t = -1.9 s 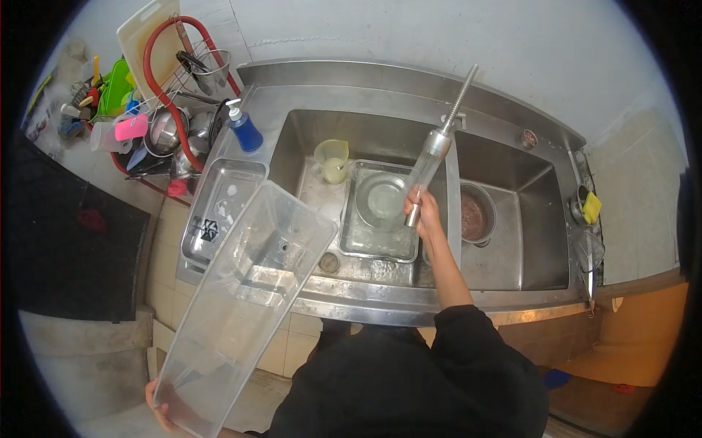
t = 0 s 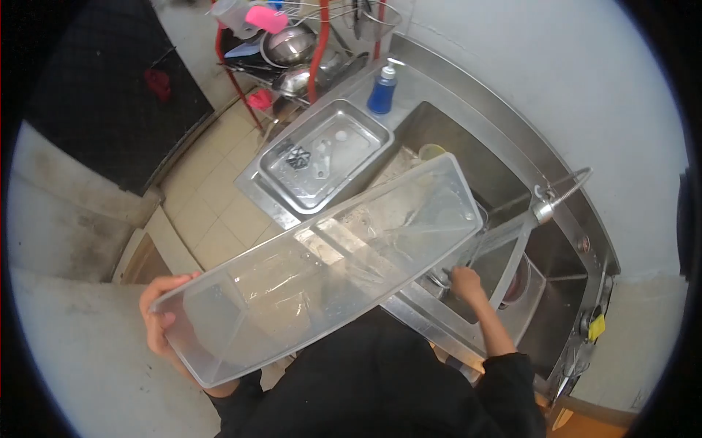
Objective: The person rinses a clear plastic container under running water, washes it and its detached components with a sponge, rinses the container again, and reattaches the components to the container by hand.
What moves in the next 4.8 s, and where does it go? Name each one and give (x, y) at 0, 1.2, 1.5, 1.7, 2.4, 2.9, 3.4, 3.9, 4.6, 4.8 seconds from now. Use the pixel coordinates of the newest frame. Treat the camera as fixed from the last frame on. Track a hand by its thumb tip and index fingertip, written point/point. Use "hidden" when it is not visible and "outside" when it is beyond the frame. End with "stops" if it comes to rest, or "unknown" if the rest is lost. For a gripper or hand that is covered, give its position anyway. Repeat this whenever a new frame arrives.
clear plastic container: (318, 274) (248, 260) (208, 262) (184, 267) (173, 270) (181, 254) (232, 231) (264, 234) (325, 238) (337, 225)
metal valve cylinder: (449, 274) (493, 159) (356, 218) (384, 220) hidden hidden hidden hidden (404, 226) (413, 225)
flat metal plate with holes: (321, 159) (321, 159) (321, 159) (321, 159) (321, 159) (321, 159) (321, 159) (318, 157) (447, 136) (477, 233)
left hand: (163, 313)/(175, 277) (155, 273)/(178, 251) (149, 268)/(174, 245) (154, 260)/(184, 241) (165, 266)/(184, 235) (166, 283)/(189, 245) (166, 269)/(194, 244) (167, 279)/(183, 282) (167, 292)/(178, 279) (173, 282)/(181, 258)
right hand: (454, 279)/(455, 264) (505, 186)/(490, 152) (373, 219)/(375, 209) (405, 226)/(400, 220) (400, 222)/(378, 214) (379, 222)/(377, 215) (314, 113)/(326, 105) (315, 160)/(321, 146) (459, 140)/(461, 144) (488, 235)/(489, 235)

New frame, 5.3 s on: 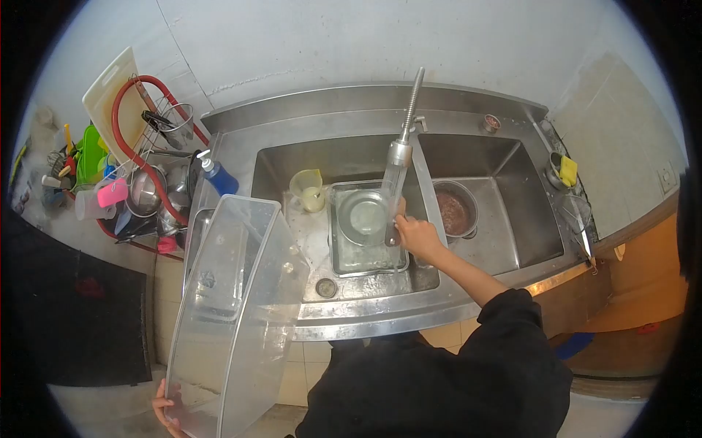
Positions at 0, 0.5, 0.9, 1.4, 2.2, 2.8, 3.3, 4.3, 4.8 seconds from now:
clear plastic container: (233, 318) (236, 325) (237, 329) (246, 332) (213, 360) (185, 389) (174, 414) (170, 410) (172, 392)
metal valve cylinder: (287, 268) (291, 270) (293, 272) (293, 275) (217, 320) (173, 361) hidden hidden hidden
flat metal plate with holes: (395, 224) (393, 213) (385, 219) (383, 235) (388, 243) (191, 350) (255, 350) (167, 397) hidden
left hand: (174, 420)/(169, 400) (181, 431)/(175, 415) (172, 425)/(170, 411) (176, 426)/(174, 414) (167, 416)/(165, 410) (164, 419)/(161, 410) (168, 416)/(165, 406) stops
right hand: (399, 227)/(404, 225) (396, 214)/(391, 209) (390, 217)/(383, 212) (381, 228)/(373, 228) (378, 257)/(375, 252) (199, 369)/(183, 340) (268, 349)/(251, 353) (269, 348)/(270, 343) (211, 295)/(196, 274)

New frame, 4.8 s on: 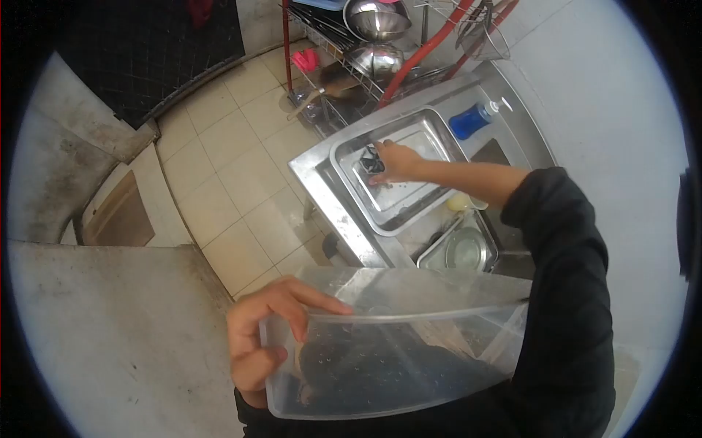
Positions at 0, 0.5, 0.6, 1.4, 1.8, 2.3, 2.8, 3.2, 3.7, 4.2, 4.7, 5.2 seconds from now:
clear plastic container: (395, 345) (421, 350) (427, 356) (461, 360) (433, 318) (424, 306) (422, 306) (427, 308) (465, 341) (464, 357) (408, 380) (393, 380)
metal valve cylinder: hidden hidden hidden (519, 329) (485, 312) (475, 305) (474, 305) (478, 307) (513, 321) (513, 327) hidden hidden
flat metal plate with holes: hidden hidden hidden (460, 334) (438, 317) (429, 315) (427, 315) (429, 316) (463, 327) (457, 331) (389, 349) (371, 340)
black plastic impeller: (372, 160) (374, 161) (374, 163) (545, 209) (527, 289) (521, 296) (523, 294) (534, 315) (557, 342) (611, 339) (395, 305) (388, 300)
left hand: (279, 361)/(297, 337) (293, 370)/(309, 342) (301, 369)/(315, 342) (309, 372)/(315, 342) (300, 355)/(296, 314) (298, 356)/(296, 314) (292, 356)/(284, 315) (290, 354)/(286, 312) (337, 369)/(334, 327) (331, 359)/(337, 329) (322, 375)/(347, 333) (317, 361)/(331, 336)
right hand: (373, 182)/(378, 146) (373, 180)/(381, 146) (373, 183)/(381, 148) (567, 216)/(532, 192) (537, 298)/(535, 280) (533, 298)/(529, 285) (533, 299)/(532, 289) (534, 321)/(539, 306) (552, 351)/(562, 333) (598, 346)/(620, 317) (400, 313)/(403, 295) (394, 306)/(397, 301)

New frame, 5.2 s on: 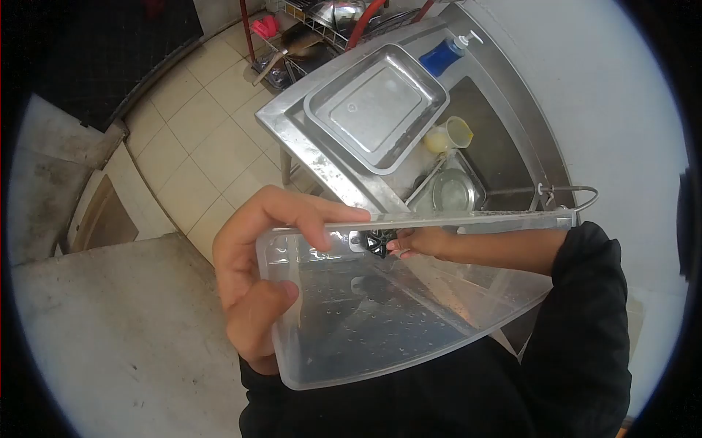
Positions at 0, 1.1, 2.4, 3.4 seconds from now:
clear plastic container: (400, 296) (456, 296) (384, 275) (414, 263)
metal valve cylinder: hidden hidden (427, 235) (496, 251)
flat metal plate with holes: (361, 241) (445, 248) hidden (411, 275)
black plastic impeller: (380, 241) (388, 242) (398, 249) (411, 275)
metal faucet handle: (548, 194) (548, 194) (549, 200) (584, 214)
left hand: (293, 281)/(307, 243) (343, 302)/(345, 246) (361, 317)/(272, 265) (284, 391)/(190, 265)
right hand: (387, 245)/(389, 241) (397, 244)/(414, 253) (556, 192)/(550, 195) (507, 207)/(504, 180)

